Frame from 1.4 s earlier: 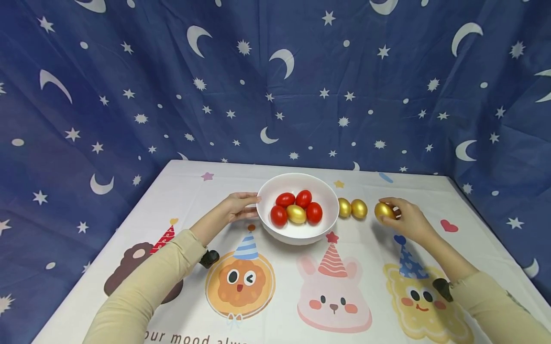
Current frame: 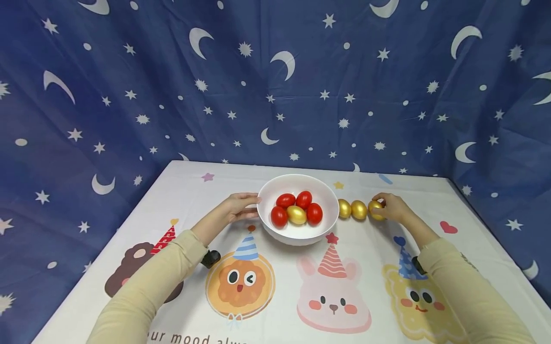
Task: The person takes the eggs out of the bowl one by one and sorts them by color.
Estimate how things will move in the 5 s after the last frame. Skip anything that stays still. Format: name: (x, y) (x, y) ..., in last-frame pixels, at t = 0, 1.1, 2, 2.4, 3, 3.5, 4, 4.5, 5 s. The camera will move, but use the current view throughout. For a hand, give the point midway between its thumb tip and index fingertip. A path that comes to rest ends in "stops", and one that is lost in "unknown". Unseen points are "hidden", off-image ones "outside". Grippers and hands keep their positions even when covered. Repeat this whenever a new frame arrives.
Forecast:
right hand: (372, 206) (370, 208) (372, 209) (373, 209) (372, 206) (367, 208) (351, 204) (329, 209) (310, 211)

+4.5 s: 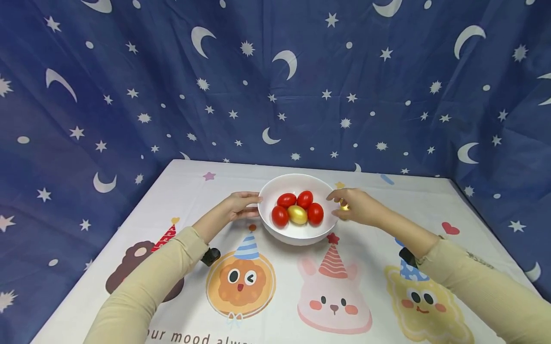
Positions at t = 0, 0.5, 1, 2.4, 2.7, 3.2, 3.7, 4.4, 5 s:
gold egg: (297, 214) (297, 214) (297, 214) (295, 224) (296, 224) (297, 221) (295, 215) (305, 212) (333, 214)
right hand: (330, 209) (311, 210) (299, 210) (291, 220) (290, 221) (294, 219) (291, 212) (302, 208) (331, 210)

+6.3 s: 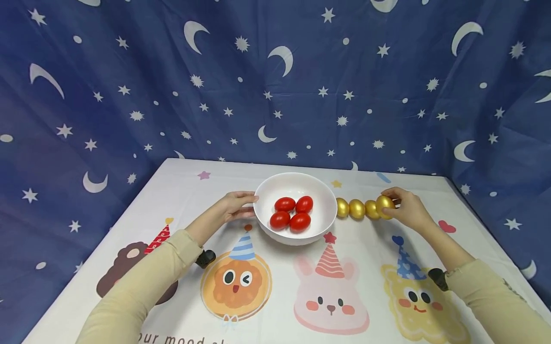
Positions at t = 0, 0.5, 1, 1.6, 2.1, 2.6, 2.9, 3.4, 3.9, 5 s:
right hand: (381, 203) (387, 200) (389, 205) (385, 209) (383, 209) (385, 209) (386, 207) (377, 199) (353, 190) (304, 209)

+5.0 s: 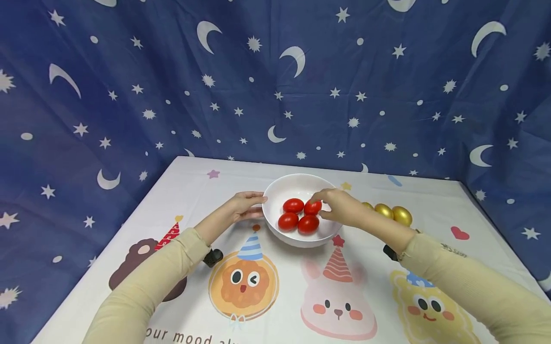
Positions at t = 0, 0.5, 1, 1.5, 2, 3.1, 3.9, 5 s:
red egg: (308, 225) (308, 225) (308, 225) (307, 226) (308, 226) (315, 217) (326, 217) (359, 227)
right hand: (313, 211) (308, 221) (305, 226) (304, 227) (305, 228) (308, 219) (319, 217) (352, 228)

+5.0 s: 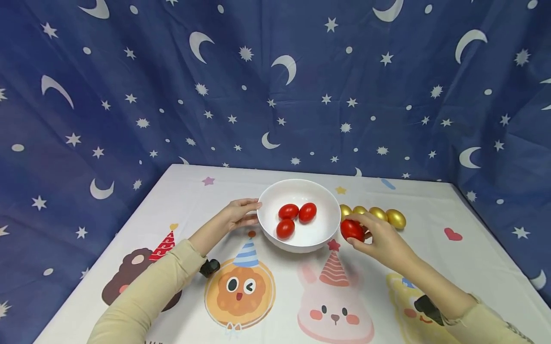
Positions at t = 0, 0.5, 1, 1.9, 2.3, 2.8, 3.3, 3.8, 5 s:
red egg: (352, 230) (358, 235) (353, 237) (350, 241) (350, 246) stops
right hand: (345, 231) (351, 235) (348, 234) (343, 237) (348, 232) (347, 217) (337, 215) (320, 208) (289, 200)

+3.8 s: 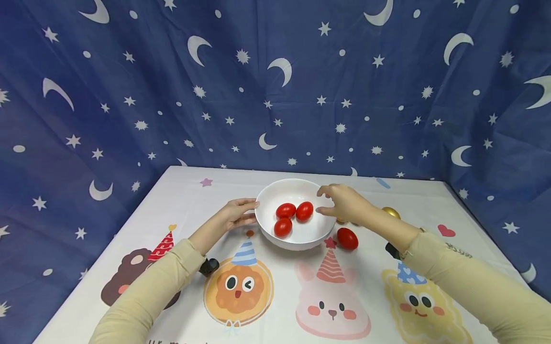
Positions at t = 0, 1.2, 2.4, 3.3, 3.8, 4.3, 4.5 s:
right hand: (316, 206) (286, 199) (282, 214) (282, 210) stops

